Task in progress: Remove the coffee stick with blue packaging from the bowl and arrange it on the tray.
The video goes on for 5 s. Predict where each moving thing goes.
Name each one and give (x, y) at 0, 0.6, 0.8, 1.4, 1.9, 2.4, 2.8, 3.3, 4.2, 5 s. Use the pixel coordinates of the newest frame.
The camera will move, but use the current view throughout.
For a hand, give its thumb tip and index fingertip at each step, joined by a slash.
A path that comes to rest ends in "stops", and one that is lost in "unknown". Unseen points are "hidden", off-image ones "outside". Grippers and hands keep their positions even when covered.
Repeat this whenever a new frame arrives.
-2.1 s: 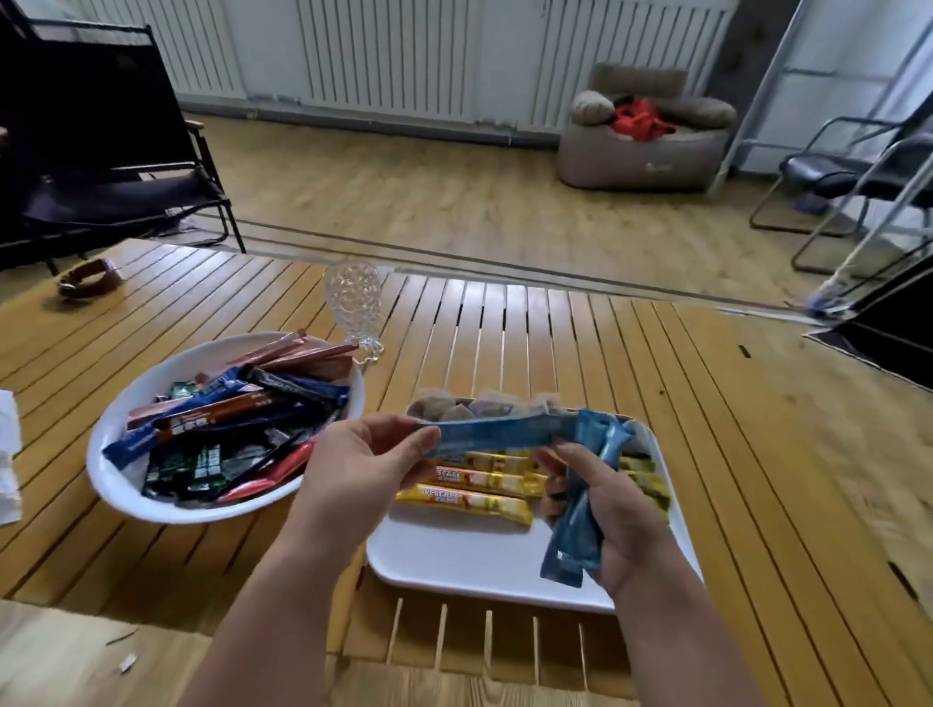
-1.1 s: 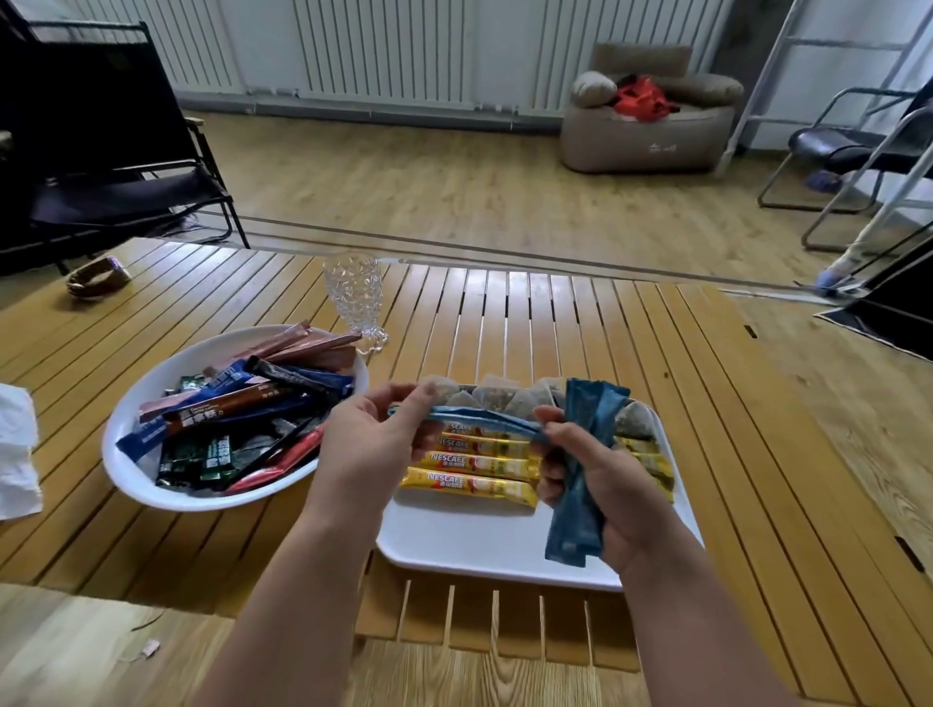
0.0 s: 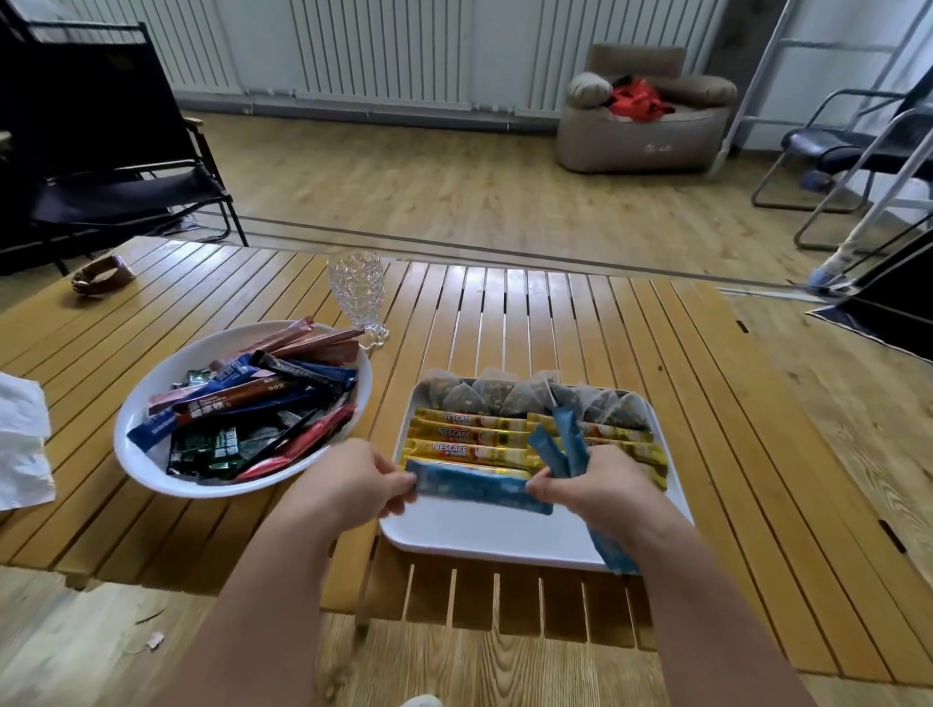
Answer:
light blue coffee stick: (561, 464) (554, 447) (543, 489) (490, 437) (478, 458) (463, 519) stops
light blue coffee stick: (586, 481) (576, 461) (567, 489) (591, 471) (592, 481) (564, 488) (539, 451) (467, 419) (482, 458) (468, 536)
left hand: (416, 472)/(414, 493) (443, 488)/(418, 489) (469, 418)/(452, 447) (427, 410)/(439, 411) (430, 419)/(426, 451) (420, 486)/(408, 496) (465, 413)/(470, 443) (479, 416)/(463, 398) (420, 439)/(431, 439) (412, 517)/(415, 502)
right hand: (525, 480)/(541, 483) (529, 446)/(541, 445) (510, 455)/(499, 468) (539, 443)/(527, 438) (533, 439)/(541, 463) (506, 512)/(521, 515) (551, 396)/(507, 410) (504, 451)/(522, 381) (535, 456)/(520, 455) (508, 533)/(517, 519)

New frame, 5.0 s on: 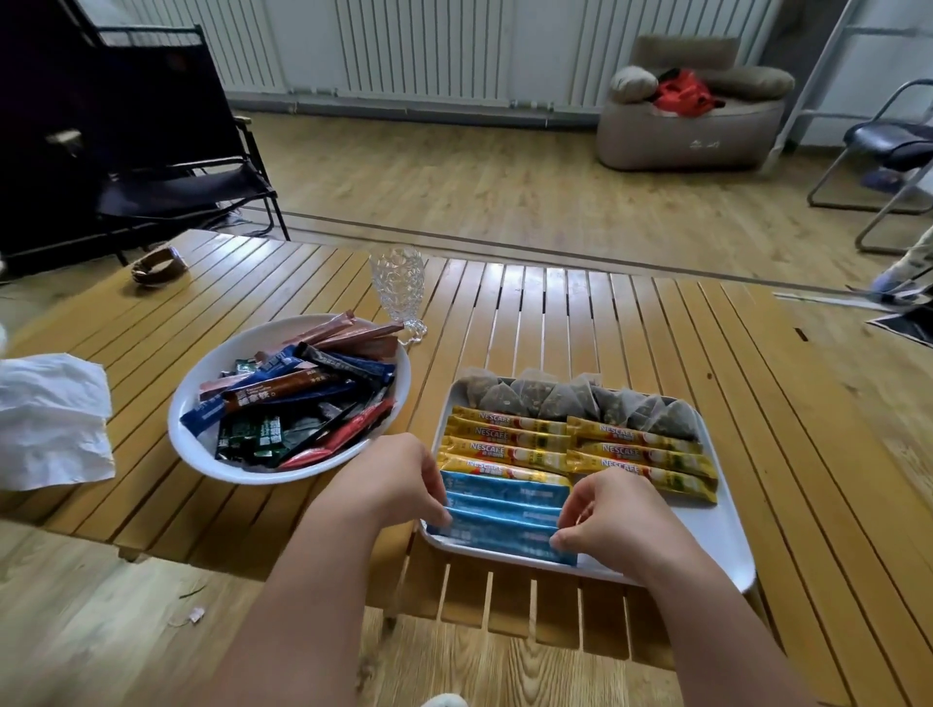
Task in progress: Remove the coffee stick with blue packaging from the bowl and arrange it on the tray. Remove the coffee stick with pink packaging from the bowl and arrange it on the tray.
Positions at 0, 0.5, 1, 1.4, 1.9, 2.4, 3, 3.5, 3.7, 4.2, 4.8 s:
pink coffee stick: hidden hidden hidden hidden hidden hidden (248, 325) (574, 346) (596, 361) (588, 355) (523, 387)
pink coffee stick: hidden hidden hidden hidden hidden hidden (213, 339) (458, 448) (478, 407) (460, 379) (432, 394)
pink coffee stick: (324, 329) (324, 329) (358, 333) (382, 335) (468, 290) (557, 384) (531, 399) (632, 369) (659, 392) (655, 401) (596, 397)
pink coffee stick: (362, 340) (362, 340) (371, 348) (386, 364) (503, 330) (608, 396) (567, 398) (660, 371) (679, 393) (675, 401) (613, 394)
left hand: (448, 515)/(451, 501) (290, 386)/(292, 378) (324, 347)/(313, 322) (349, 348)/(364, 341) (447, 340)/(453, 335) (531, 395)/(526, 418) (241, 348)/(222, 354) (542, 386)/(543, 407) (547, 401)/(538, 412) (494, 351)/(508, 380) (454, 391)/(466, 400)
right hand: (545, 538)/(554, 525) (508, 422)/(511, 443) (468, 401)/(472, 422) (457, 412)/(461, 428) (479, 379)/(468, 363) (562, 389)/(538, 390) (525, 381)/(505, 386) (588, 370)/(573, 346) (615, 371)/(610, 376) (628, 380)/(619, 390) (580, 391)/(577, 402)

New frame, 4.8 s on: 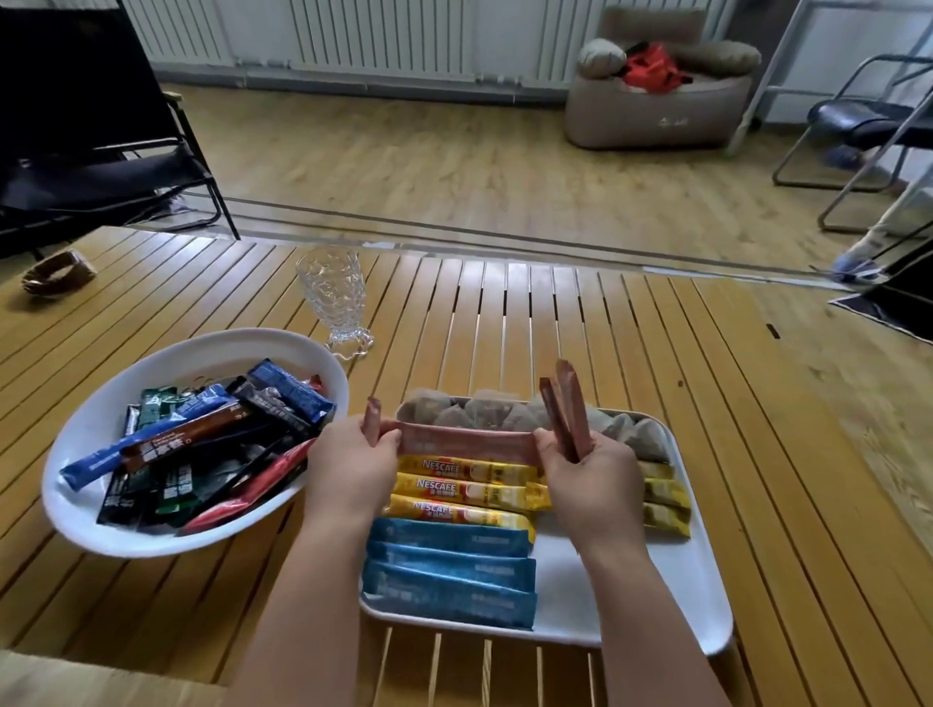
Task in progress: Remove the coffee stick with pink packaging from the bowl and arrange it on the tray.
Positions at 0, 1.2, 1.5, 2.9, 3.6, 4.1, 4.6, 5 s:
pink coffee stick: (464, 442) (443, 436) stops
pink coffee stick: (370, 430) (418, 422) (445, 427) (498, 428) (461, 428) (460, 461) (459, 468) (463, 469)
pink coffee stick: (558, 426) (532, 453) (552, 455) (576, 433) (569, 440) (545, 426) (535, 430) (545, 433)
pink coffee stick: (577, 418) (552, 439) (578, 432) (599, 419) (587, 426) (563, 414) (549, 420) (558, 421)
left hand: (397, 423)/(410, 435) (356, 361)/(416, 355) (413, 391)/(411, 367) (474, 486)/(494, 471) (433, 454)/(430, 464) (390, 436)/(399, 452) (405, 451)/(392, 443) (394, 449)/(389, 453)
right hand: (539, 421)/(538, 432) (499, 433)/(487, 444) (510, 428)/(503, 438) (538, 414)/(531, 426) (536, 429)/(534, 430) (523, 435)/(522, 428) (511, 437)/(525, 429) (516, 443)/(530, 433)

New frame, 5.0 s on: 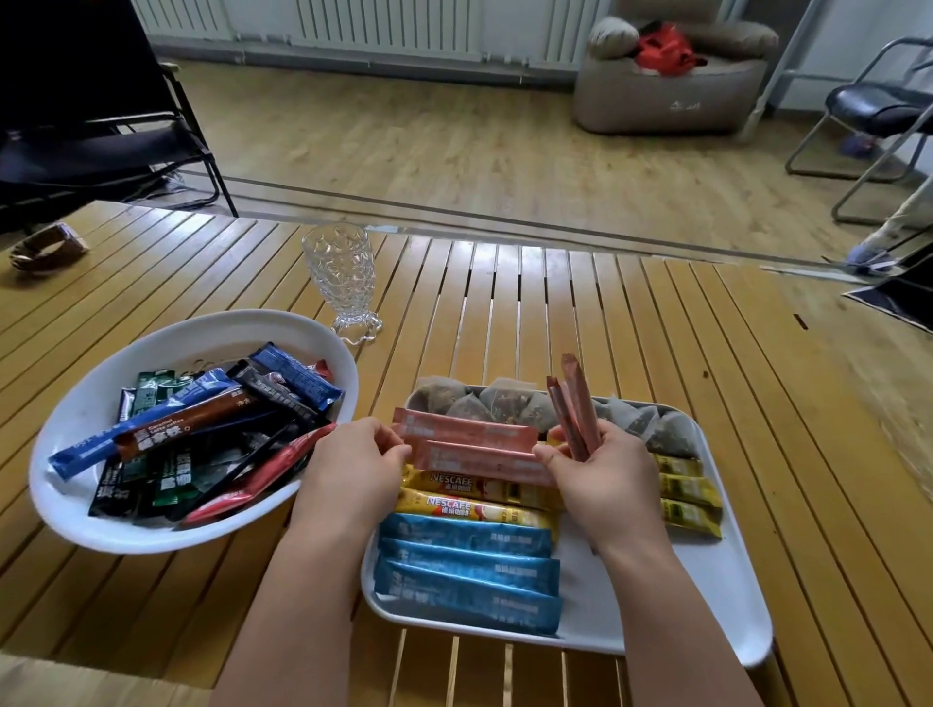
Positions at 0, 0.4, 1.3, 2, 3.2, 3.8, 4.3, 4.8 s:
pink coffee stick: (569, 426) (554, 428) (525, 393) (486, 459) (476, 482) (456, 494) stops
pink coffee stick: (583, 413) (568, 413) (664, 418) (580, 416) (604, 409) (564, 420) (489, 447) (464, 498)
left hand: (406, 440)/(401, 444) (393, 421)/(406, 421) (489, 401)/(491, 382) (498, 375)/(502, 369) (419, 444)/(399, 420) (524, 467)/(522, 470) (419, 423)/(435, 435) (395, 485)/(394, 492)
right hand: (538, 436)/(552, 425) (526, 442)/(539, 427) (601, 397)/(588, 401) (490, 444)/(474, 434) (575, 412)/(552, 425) (569, 401)/(539, 388) (541, 442)/(527, 446) (516, 491)/(526, 481)

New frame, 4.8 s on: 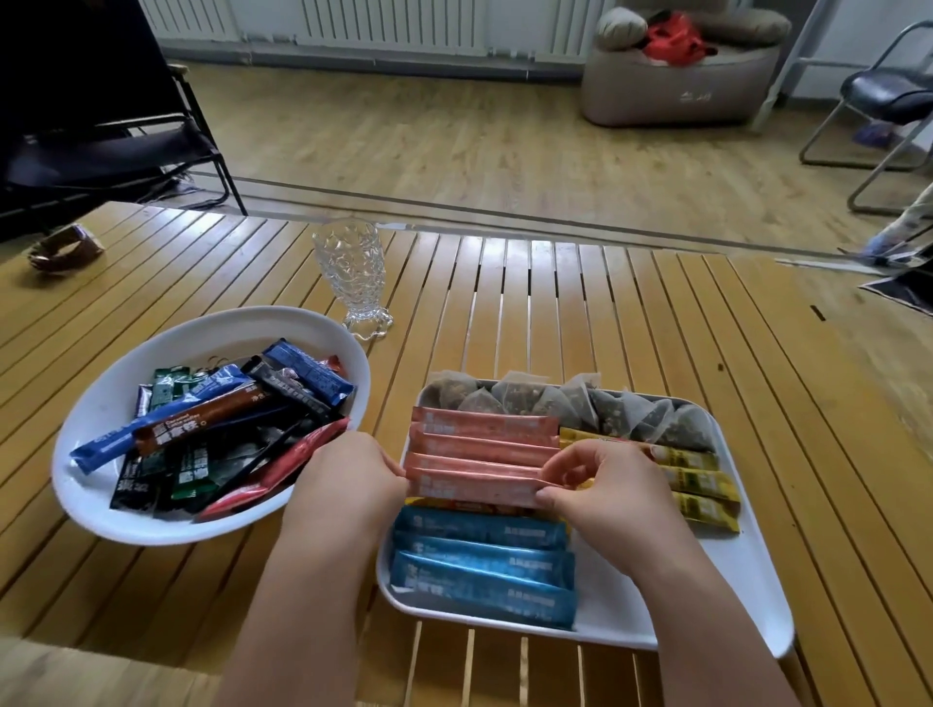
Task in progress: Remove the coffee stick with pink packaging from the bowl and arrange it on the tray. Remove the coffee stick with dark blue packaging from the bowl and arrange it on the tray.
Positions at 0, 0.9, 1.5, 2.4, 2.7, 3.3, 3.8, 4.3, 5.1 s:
pink coffee stick: (478, 490) (486, 514) stops
dark blue coffee stick: (213, 385) (201, 381) (195, 412) (489, 367) (570, 511) (556, 607) (500, 465) (500, 459) (481, 580)
dark blue coffee stick: (146, 426) (167, 396) (170, 382) (422, 374) (523, 493) (469, 528) (411, 501) (427, 532) (339, 470)
dark blue coffee stick: (309, 372) (309, 372) (293, 351) (576, 466) (672, 507) (651, 488) (629, 508) (605, 475) (604, 451)
left hand: (407, 479)/(407, 486) (222, 406)/(191, 394) (247, 424)/(221, 389) (496, 414)/(481, 384) (541, 538)/(541, 487) (518, 551)/(517, 532) (478, 431)/(475, 448) (450, 422)/(471, 434) (378, 417)/(404, 441)
right hand: (529, 485)/(539, 474) (349, 395)/(345, 385) (321, 376)/(318, 358) (547, 429)/(512, 430) (611, 464)/(609, 479) (570, 460)/(558, 470) (545, 476)/(551, 471) (534, 467)/(539, 466) (550, 450)/(564, 457)

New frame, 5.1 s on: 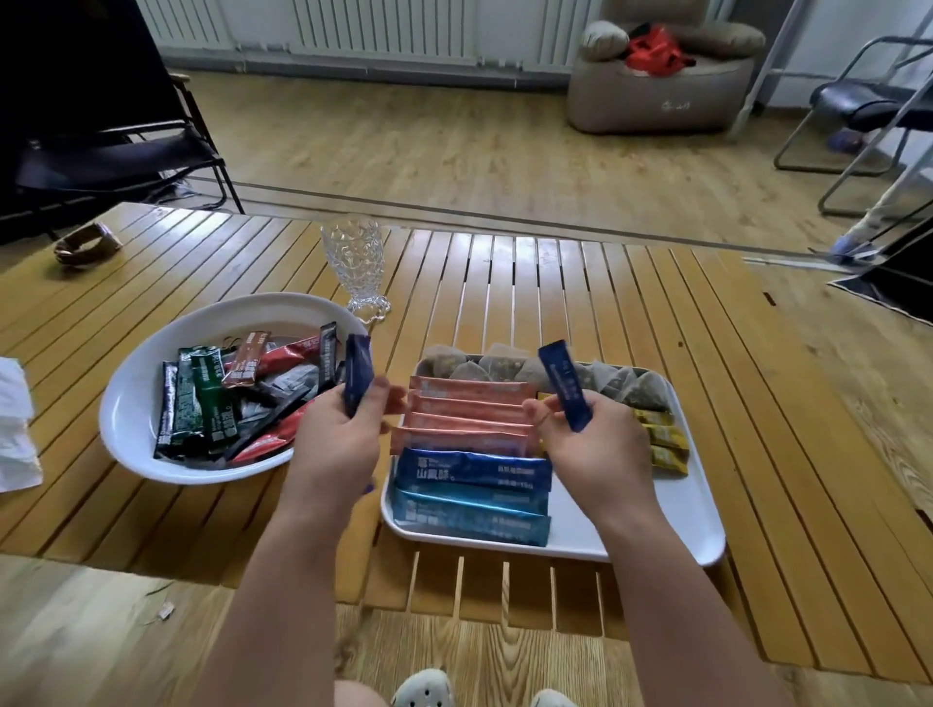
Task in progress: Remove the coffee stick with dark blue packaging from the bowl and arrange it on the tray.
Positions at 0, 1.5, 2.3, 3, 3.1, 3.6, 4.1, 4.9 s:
dark blue coffee stick: (359, 394) (478, 421) (482, 483) stops
dark blue coffee stick: (569, 396) (590, 390) (482, 428) (558, 421) (589, 434) (565, 403) (520, 402) (491, 410)
left hand: (384, 371)/(405, 393) (418, 417)/(430, 415) (458, 399)/(462, 393) (513, 440)/(521, 437) (509, 406)/(508, 392) (457, 392)/(477, 373) (432, 387)/(450, 362) (406, 380)/(419, 360)
right hand: (525, 398)/(538, 407) (543, 402)/(543, 412) (482, 453)/(469, 430) (576, 372)/(531, 379) (544, 390)/(513, 399) (569, 379)/(490, 384) (557, 410)/(539, 372) (531, 457)/(525, 405)

